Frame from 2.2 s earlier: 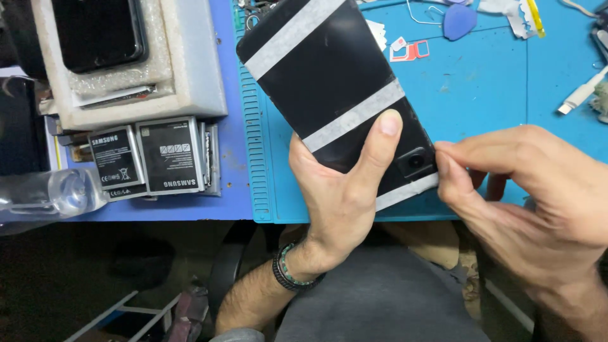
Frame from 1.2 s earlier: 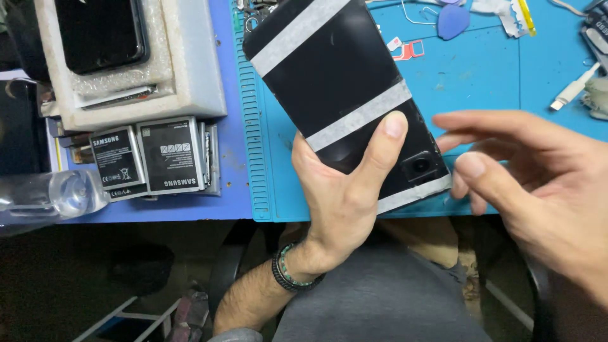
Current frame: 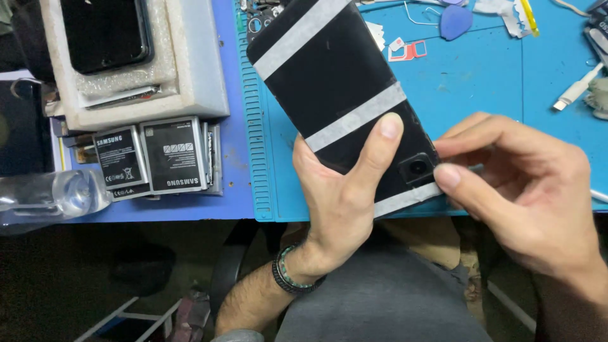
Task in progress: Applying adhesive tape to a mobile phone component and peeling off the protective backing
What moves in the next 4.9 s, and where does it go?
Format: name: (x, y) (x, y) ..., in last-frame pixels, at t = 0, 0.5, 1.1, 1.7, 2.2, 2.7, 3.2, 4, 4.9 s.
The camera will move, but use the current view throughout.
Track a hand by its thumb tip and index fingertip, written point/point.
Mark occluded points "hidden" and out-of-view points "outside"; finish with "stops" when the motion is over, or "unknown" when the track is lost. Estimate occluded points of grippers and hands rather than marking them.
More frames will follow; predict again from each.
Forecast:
black phone with three tape strips: (345, 96) (360, 106) (366, 111) (357, 108) (363, 105) (360, 106) (366, 112) (339, 96) (378, 114)
left hand: (390, 123)/(370, 96) (408, 131)/(390, 109) (417, 140)/(387, 91) (407, 136)/(378, 93) (410, 134)/(384, 89) (405, 133)/(380, 93) (412, 143)/(392, 114) (379, 118)/(345, 65) (419, 150)/(390, 102)
right hand: (438, 171)/(440, 157) (431, 135)/(471, 176) (438, 134)/(482, 182) (448, 179)/(449, 170) (450, 184)/(440, 144) (443, 170)/(445, 161) (436, 142)/(469, 181) (442, 207)/(427, 159) (434, 125)/(477, 181)

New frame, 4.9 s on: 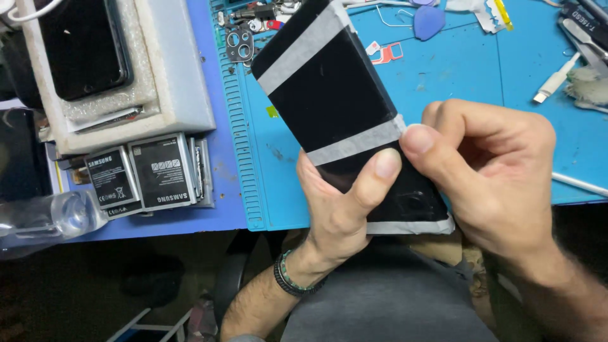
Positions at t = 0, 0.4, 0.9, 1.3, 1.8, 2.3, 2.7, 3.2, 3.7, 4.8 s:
black phone with three tape strips: (349, 120) (326, 114) (343, 126) (354, 125) (334, 118) (334, 115) (342, 120) (340, 120) (338, 122) (343, 124)
left hand: (390, 154)/(362, 106) (365, 149)/(334, 99) (390, 167)/(367, 122) (397, 159)/(366, 108) (374, 152)/(360, 122) (381, 147)/(348, 100) (389, 154)/(355, 107) (389, 154)/(351, 106) (387, 157)/(355, 118) (388, 159)/(356, 109)
right hand: (406, 127)/(452, 181) (422, 197)/(422, 182) (413, 154)/(437, 173) (412, 130)/(446, 172) (415, 165)/(419, 159) (425, 164)/(448, 167) (425, 149)/(444, 158) (427, 157)/(447, 166) (430, 163)/(443, 172) (428, 155)/(444, 163)

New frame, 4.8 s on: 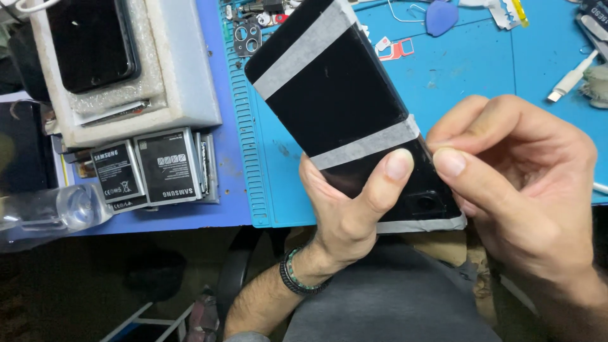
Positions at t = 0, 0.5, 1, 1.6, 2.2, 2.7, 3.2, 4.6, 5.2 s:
black phone with three tape strips: (353, 121) (353, 119) (351, 117) (363, 124) (358, 119) (358, 115) (369, 127) (324, 109) (329, 112)
left hand: (399, 156)/(367, 106) (400, 154)/(370, 108) (401, 147)/(374, 115) (417, 156)/(396, 117) (409, 149)/(388, 115) (407, 146)/(382, 112) (423, 160)/(408, 133) (363, 130)/(308, 76) (382, 140)/(349, 98)
right hand: (440, 153)/(456, 162) (442, 155)/(456, 167) (434, 146)/(448, 149) (422, 136)/(470, 191) (428, 124)/(442, 151) (428, 132)/(451, 167) (438, 119)/(491, 187) (460, 164)/(459, 162) (440, 184)/(440, 172)

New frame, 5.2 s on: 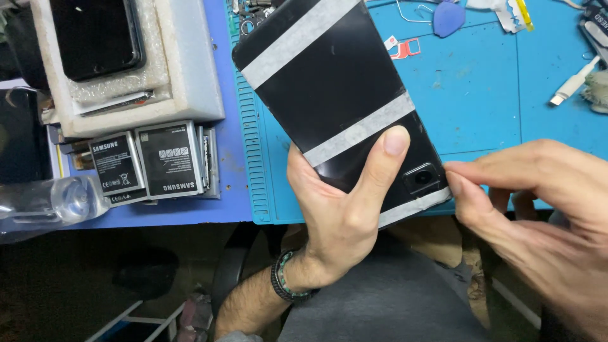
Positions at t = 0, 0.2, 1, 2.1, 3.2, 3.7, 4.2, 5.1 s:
black phone with three tape strips: (343, 105) (344, 106) (348, 108) (349, 113) (336, 106) (362, 115) (346, 104) (380, 131)
left hand: (397, 134)/(363, 92) (400, 138)/(366, 94) (401, 136)/(376, 104) (401, 141)/(380, 111) (384, 130)/(358, 87) (413, 145)/(388, 107) (390, 129)/(368, 92) (428, 161)/(410, 122)
right hand: (450, 181)/(450, 170) (449, 182)/(450, 168) (451, 167)/(457, 159) (450, 163)/(452, 154) (451, 192)/(447, 181) (446, 155)/(461, 193) (447, 180)/(438, 163) (435, 115)/(493, 178)

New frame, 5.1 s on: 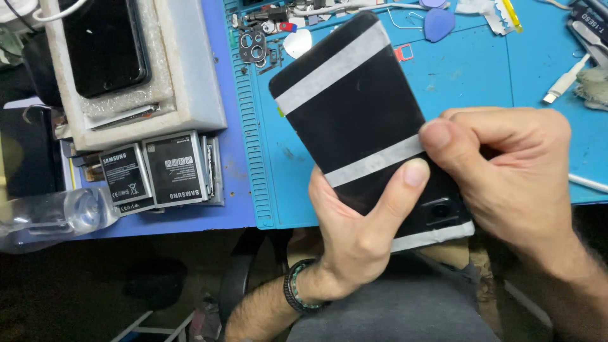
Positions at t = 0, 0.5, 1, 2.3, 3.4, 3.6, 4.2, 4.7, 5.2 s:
black phone with three tape strips: (371, 136) (372, 132) (370, 130) (360, 130) (355, 125) (367, 136) (356, 120) (355, 123) (356, 128)
left hand: (416, 164)/(399, 127) (415, 159)/(369, 97) (416, 160)/(406, 140) (405, 156)/(381, 117) (394, 150)/(371, 115) (415, 163)/(374, 104) (410, 151)/(377, 115) (412, 153)/(372, 121) (411, 157)/(372, 124)
right hand: (424, 119)/(484, 178) (424, 124)/(492, 181) (434, 134)/(503, 188) (422, 131)/(475, 186) (427, 165)/(447, 195) (434, 125)/(502, 192) (436, 131)/(452, 149) (436, 139)/(453, 153) (438, 141)/(453, 154)

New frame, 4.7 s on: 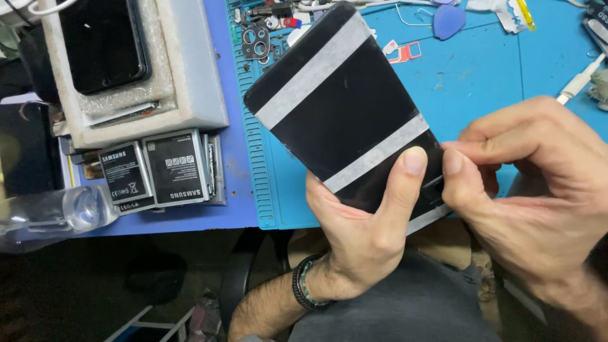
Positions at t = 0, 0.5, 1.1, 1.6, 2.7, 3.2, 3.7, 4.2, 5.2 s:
black phone with three tape strips: (359, 125) (359, 131) (364, 131) (363, 130) (353, 119) (367, 136) (362, 129) (356, 125) (357, 125)
left hand: (417, 157)/(376, 124) (416, 162)/(377, 126) (420, 162)/(391, 139) (418, 159)/(389, 130) (400, 141)/(368, 101) (404, 157)/(380, 113) (398, 145)/(373, 106) (400, 146)/(372, 111) (403, 148)/(368, 108)
right hand: (442, 142)/(459, 157) (444, 144)/(459, 158) (444, 133)/(458, 149) (440, 125)/(460, 150) (458, 156)/(477, 163) (513, 70)/(481, 78) (480, 122)/(471, 107) (446, 176)/(446, 163) (439, 146)/(443, 145)

